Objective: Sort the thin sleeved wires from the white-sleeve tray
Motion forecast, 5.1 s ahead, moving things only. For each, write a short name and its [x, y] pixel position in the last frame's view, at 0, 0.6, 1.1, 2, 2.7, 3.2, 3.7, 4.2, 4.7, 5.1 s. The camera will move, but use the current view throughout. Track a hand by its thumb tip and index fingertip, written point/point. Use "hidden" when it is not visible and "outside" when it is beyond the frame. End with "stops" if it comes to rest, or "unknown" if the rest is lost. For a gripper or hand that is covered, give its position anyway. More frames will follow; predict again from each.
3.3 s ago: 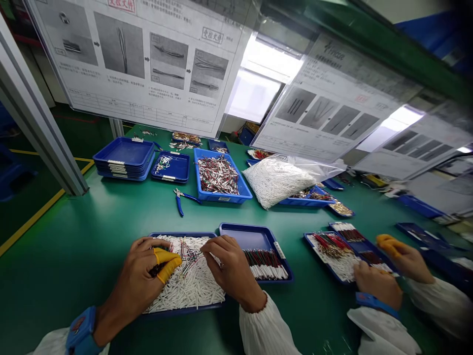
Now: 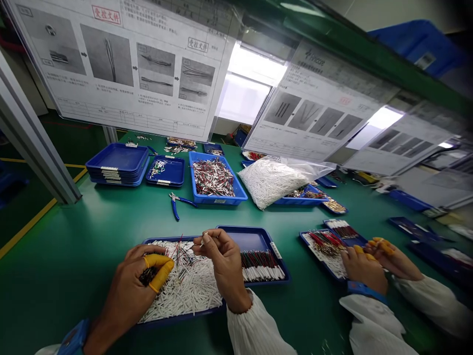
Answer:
left hand: [170, 265]/[169, 262] [170, 265]/[169, 264] [172, 265]/[169, 264] [174, 267]/[170, 263] [172, 264]/[171, 262] [171, 266]/[170, 263] [175, 269]/[174, 267] [174, 270]/[174, 266] [175, 270]/[174, 267] [176, 272]/[176, 271]
right hand: [205, 235]/[204, 236] [205, 236]/[204, 236] [202, 237]/[202, 238] [203, 237]/[201, 236] [203, 239]/[202, 238] [204, 235]/[202, 235] [203, 237]/[201, 236] [203, 237]/[201, 236] [198, 243]/[192, 236] [203, 236]/[200, 230]

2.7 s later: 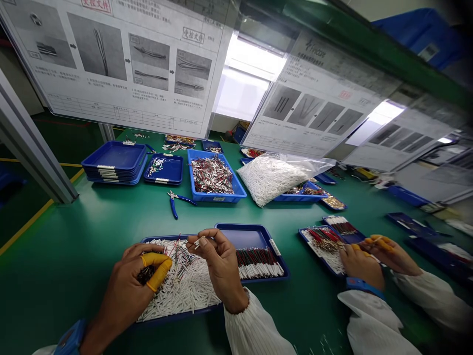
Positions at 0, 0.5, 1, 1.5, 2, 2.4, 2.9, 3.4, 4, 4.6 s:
bundle of thin dark wires: [146, 274] [146, 275] [150, 279] [150, 279] [149, 279] [153, 281] stops
thin wire with white sleeve: [195, 242] [195, 242] [195, 240] [196, 242] [192, 245] [197, 242] [196, 242] [196, 242] [194, 246] [188, 254]
left hand: [170, 263]/[169, 261] [169, 265]/[169, 262] [173, 268]/[172, 266] [173, 269]/[172, 265] [173, 269]/[172, 266] [174, 271]/[174, 270] [177, 277]/[176, 277] stops
right hand: [201, 237]/[200, 236] [202, 233]/[201, 233] [201, 235]/[199, 234] [201, 236]/[199, 235] [196, 242]/[190, 235] [201, 235]/[198, 229] [200, 236]/[197, 230] [199, 237]/[196, 231] [197, 238]/[194, 233] [192, 246]/[185, 250]

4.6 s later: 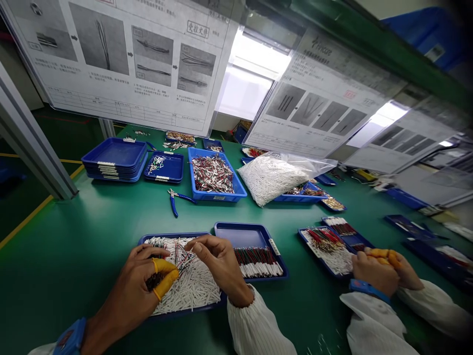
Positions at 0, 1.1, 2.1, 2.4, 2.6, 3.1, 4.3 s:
thin wire with white sleeve: [188, 251] [179, 256] [177, 258] [175, 256] [178, 256] [178, 258] [175, 262]
left hand: [176, 272]/[176, 272] [175, 268]/[175, 260] [171, 267]/[175, 263] [169, 268]/[172, 262] [172, 270]/[175, 264] [169, 266]/[170, 263] [166, 267]/[170, 275]
right hand: [192, 244]/[185, 248] [179, 251]/[180, 253] [179, 252]/[180, 257] [176, 256]/[179, 262] [178, 255]/[179, 260] [182, 252]/[181, 256] [172, 257]/[171, 259]

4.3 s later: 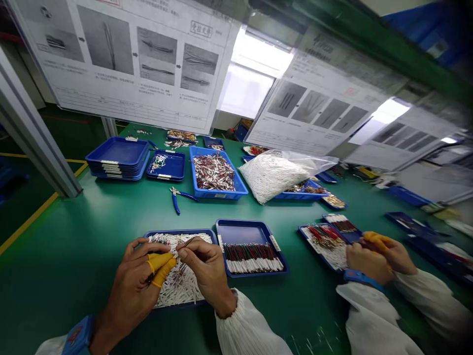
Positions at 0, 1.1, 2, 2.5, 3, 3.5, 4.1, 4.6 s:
bundle of thin dark wires: [152, 276] [153, 263] [155, 266] [157, 273] [154, 271] [149, 269] [151, 272] [153, 272]
thin wire with white sleeve: [178, 256] [266, 256] hidden hidden hidden hidden hidden hidden
thin wire with white sleeve: hidden hidden [185, 257] [196, 236] [189, 243] [192, 246] [189, 246] [208, 232]
left hand: [169, 262]/[173, 269] [172, 262]/[169, 249] [175, 260]/[176, 245] [166, 250]/[167, 244] [176, 260]/[177, 255] [174, 259]/[174, 259] [176, 262]/[175, 263] [176, 262]/[175, 263]
right hand: [174, 251]/[174, 253] [266, 248]/[264, 251] [193, 251]/[187, 253] [201, 233]/[198, 230] [192, 238]/[191, 241] [198, 237]/[196, 248] [195, 236]/[191, 243] [214, 227]/[212, 236]

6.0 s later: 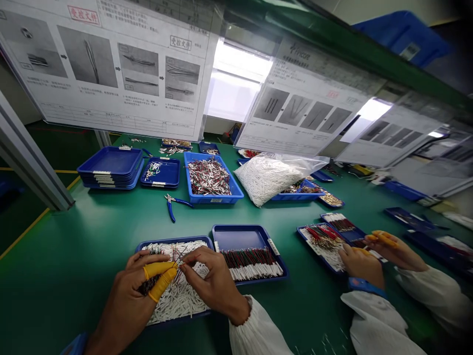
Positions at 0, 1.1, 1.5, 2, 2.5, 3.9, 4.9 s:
thin wire with white sleeve: [180, 259] [200, 243] [199, 245] [197, 245] [200, 243] [194, 252] [195, 249]
left hand: [172, 276]/[174, 267] [167, 270]/[166, 260] [168, 271]/[167, 261] [169, 271]/[167, 263] [174, 277]/[171, 267] [176, 279]/[175, 271] [175, 281]/[175, 274]
right hand: [182, 267]/[179, 268] [203, 241]/[200, 240] [201, 245]/[198, 242] [197, 246]/[196, 243] [203, 242]/[200, 241] [198, 246]/[191, 247] [200, 245]/[196, 244]

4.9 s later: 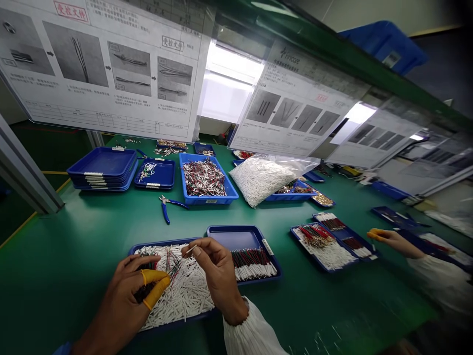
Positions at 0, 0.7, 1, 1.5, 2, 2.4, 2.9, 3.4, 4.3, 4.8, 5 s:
bundle of thin dark wires: [144, 292] [144, 291] [137, 286] [138, 286] [141, 289] [140, 291] [136, 291] [138, 290] [135, 294] [141, 282] [140, 279]
thin wire with white sleeve: [188, 251] [185, 254] [192, 249] [172, 259] [166, 265] [164, 265] [165, 267] [168, 266] [164, 270] [251, 265] [248, 265]
left hand: [168, 284]/[169, 276] [169, 283]/[167, 275] [162, 273]/[161, 267] [161, 273]/[162, 266] [167, 278]/[168, 270] [163, 278]/[166, 277] [160, 276]/[163, 272] [161, 276]/[164, 270] [160, 288]/[164, 275] [159, 279]/[159, 256] [157, 278]/[157, 254]
right hand: [194, 247]/[189, 246] [192, 249]/[185, 247] [196, 243]/[190, 241] [174, 261]/[172, 255] [167, 266]/[167, 272] [162, 271]/[166, 274] [161, 271]/[168, 282] [168, 263]/[169, 271] [163, 272]/[166, 273] [249, 259]/[250, 269] [247, 260]/[245, 265]

